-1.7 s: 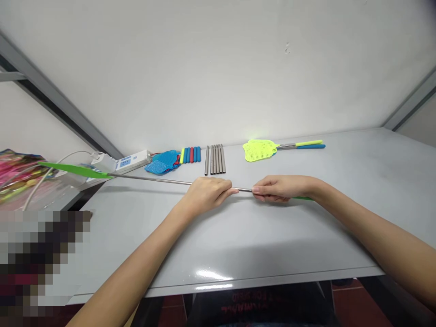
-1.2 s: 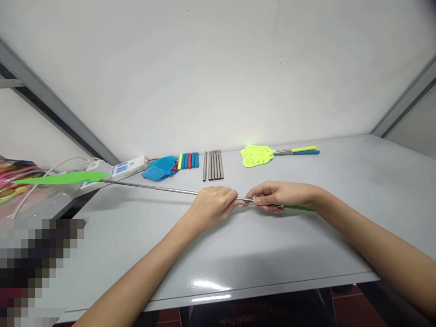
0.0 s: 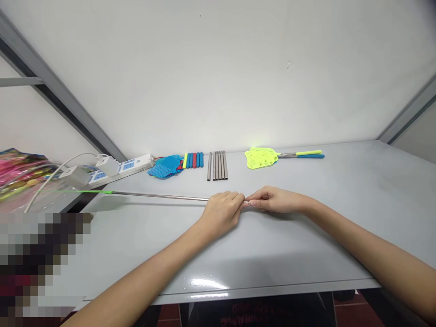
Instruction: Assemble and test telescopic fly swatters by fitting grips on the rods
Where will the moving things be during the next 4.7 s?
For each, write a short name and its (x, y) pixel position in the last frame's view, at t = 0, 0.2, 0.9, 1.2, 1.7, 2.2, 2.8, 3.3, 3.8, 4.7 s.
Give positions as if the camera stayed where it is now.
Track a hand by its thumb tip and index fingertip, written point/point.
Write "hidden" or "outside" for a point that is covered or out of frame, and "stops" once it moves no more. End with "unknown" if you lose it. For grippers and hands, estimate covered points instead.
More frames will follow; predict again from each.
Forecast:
left hand: (245, 203)/(239, 208) (245, 203)/(239, 208) (247, 204)/(240, 209) (248, 204)/(240, 209) (248, 205)/(240, 209) (247, 205)/(239, 210) (247, 205)/(239, 210) (247, 205)/(239, 210) (247, 206)/(238, 211) (237, 199)/(226, 204)
right hand: (249, 206)/(250, 218) (249, 204)/(256, 217) (249, 204)/(258, 215) (250, 205)/(261, 214) (250, 208)/(264, 215) (250, 207)/(264, 216) (249, 205)/(262, 216) (249, 205)/(261, 216) (251, 206)/(262, 216) (244, 197)/(256, 208)

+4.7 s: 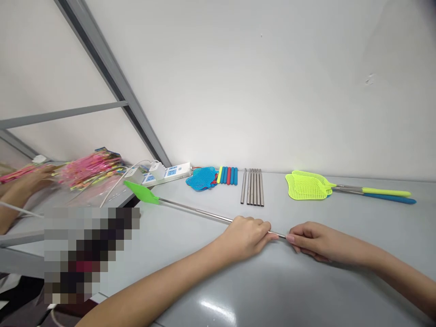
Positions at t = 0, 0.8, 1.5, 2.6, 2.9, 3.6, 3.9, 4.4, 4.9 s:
green telescopic fly swatter: (217, 216) (218, 212) (213, 210) (215, 206) (215, 207) (214, 211) stops
left hand: (278, 236)/(262, 236) (274, 226)/(260, 231) (275, 226)/(257, 228) (270, 221)/(255, 221) (270, 221)/(256, 222) (271, 226)/(257, 228) stops
right hand: (288, 237)/(302, 253) (282, 227)/(300, 241) (289, 226)/(299, 245) (292, 225)/(307, 238) (291, 225)/(305, 238) (288, 227)/(302, 241) stops

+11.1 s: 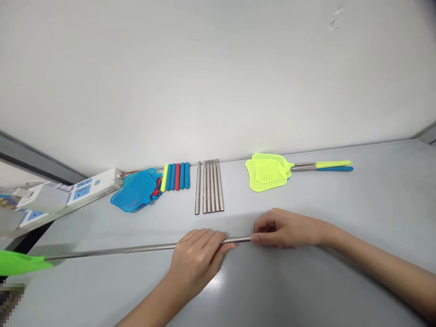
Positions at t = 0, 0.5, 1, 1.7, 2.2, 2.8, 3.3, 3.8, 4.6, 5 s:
left hand: (229, 243)/(226, 242) (230, 242)/(226, 240) (230, 242)/(225, 241) (229, 244)/(223, 244) (229, 244)/(223, 243) (229, 245)/(222, 244) (229, 244)/(222, 243) (230, 242)/(222, 241) (228, 241)/(213, 245) (223, 238)/(210, 243)
right hand: (254, 242)/(268, 250) (260, 242)/(266, 250) (258, 242)/(264, 250) (257, 243)/(263, 251) (258, 242)/(265, 251) (256, 243)/(263, 252) (256, 242)/(264, 251) (259, 242)/(266, 250) (263, 243)/(286, 240) (262, 238)/(285, 237)

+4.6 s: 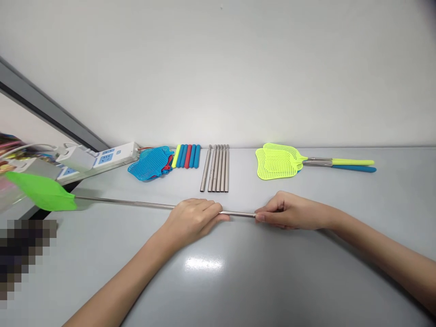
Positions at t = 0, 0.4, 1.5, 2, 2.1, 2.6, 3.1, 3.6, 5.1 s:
green telescopic fly swatter: (162, 206) (161, 205) (155, 207) (153, 206) (153, 205) (153, 206) (155, 206) (152, 207) (153, 213)
left hand: (228, 217)/(213, 219) (223, 214)/(210, 217) (217, 214)/(202, 218) (213, 214)/(198, 216) (212, 214)/(197, 216) (207, 214)/(191, 217) (206, 214)/(189, 217) (201, 214)/(183, 218) (206, 213)/(192, 223)

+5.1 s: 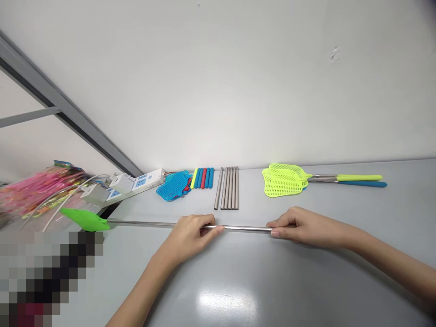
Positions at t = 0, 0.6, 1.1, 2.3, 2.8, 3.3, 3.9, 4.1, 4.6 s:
green telescopic fly swatter: (179, 225) (185, 236) (184, 229) (182, 222) (179, 217) (181, 220) (180, 218) (181, 217) (176, 217)
left hand: (220, 227)/(209, 237) (249, 242)/(242, 247) (249, 238)/(235, 241) (235, 232)/(220, 235) (230, 227)/(216, 230) (228, 228)/(217, 231) (226, 226)/(217, 231) (225, 226)/(216, 230) (223, 225)/(215, 228)
right hand: (275, 233)/(297, 234) (274, 242)/(293, 245) (272, 238)/(290, 245) (276, 235)/(294, 246) (278, 231)/(292, 243) (282, 232)/(294, 244) (286, 230)/(297, 240) (287, 229)/(298, 239) (287, 227)/(300, 238)

